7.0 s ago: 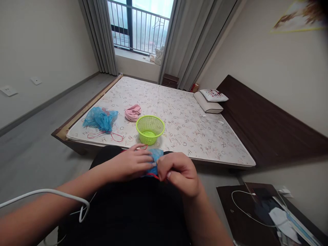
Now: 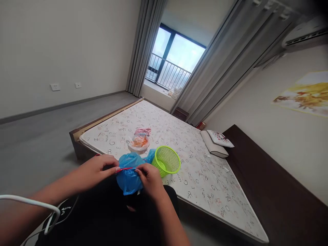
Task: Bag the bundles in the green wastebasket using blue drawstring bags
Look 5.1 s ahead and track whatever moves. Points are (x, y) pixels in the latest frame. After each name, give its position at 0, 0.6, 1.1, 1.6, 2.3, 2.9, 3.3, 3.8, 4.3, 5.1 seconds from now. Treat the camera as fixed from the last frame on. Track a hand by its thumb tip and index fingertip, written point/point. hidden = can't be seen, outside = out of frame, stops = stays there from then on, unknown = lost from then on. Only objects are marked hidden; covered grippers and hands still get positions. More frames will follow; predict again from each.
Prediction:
blue drawstring bag: (130, 174) (128, 185) (124, 184) (123, 184) (119, 195) (120, 197) (119, 195) (119, 196) (119, 193) (124, 188)
left hand: (121, 167)/(118, 172) (122, 167)/(116, 175) (111, 171)/(115, 173) unknown
right hand: (135, 170)/(134, 170) (129, 175)/(127, 169) (129, 174)/(125, 175) (129, 176)/(128, 177) (124, 186)/(120, 185) (126, 184)/(122, 184) (124, 190)/(112, 184) (126, 191)/(120, 192) (124, 185)/(119, 184) (134, 178)/(132, 180)

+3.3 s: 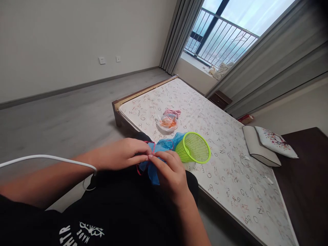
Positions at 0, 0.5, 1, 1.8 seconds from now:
right hand: (157, 164)/(149, 156) (159, 166)/(156, 166) (157, 160)/(153, 157) (167, 156)/(164, 157)

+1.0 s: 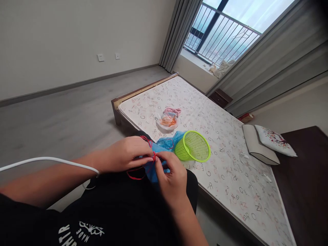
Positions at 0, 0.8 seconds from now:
left hand: (151, 160)/(152, 160) (149, 153)/(148, 155)
right hand: (158, 159)/(154, 156) (167, 155)/(164, 156)

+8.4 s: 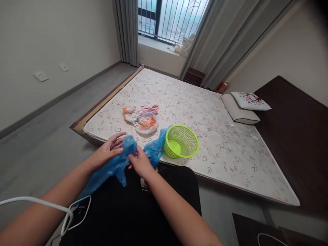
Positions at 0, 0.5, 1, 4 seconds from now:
blue drawstring bag: (112, 167) (128, 154) (126, 125) (118, 136)
left hand: (124, 147)/(126, 132) (130, 144)/(129, 142) (131, 134)/(122, 130) (147, 149)/(148, 148)
right hand: (125, 156)/(128, 149) (178, 152)/(176, 150) (187, 166)/(185, 164) (185, 156)/(184, 158)

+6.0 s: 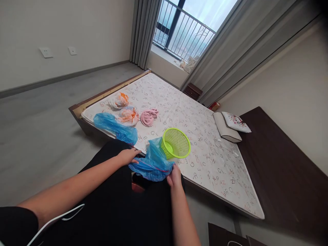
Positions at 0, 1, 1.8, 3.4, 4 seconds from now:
blue drawstring bag: (153, 164) (147, 169) (148, 155) (182, 152) (177, 146)
left hand: (138, 163)/(141, 154) (135, 159)/(134, 162) (131, 160)/(132, 156) (179, 145)/(187, 141) (176, 132)/(176, 129)

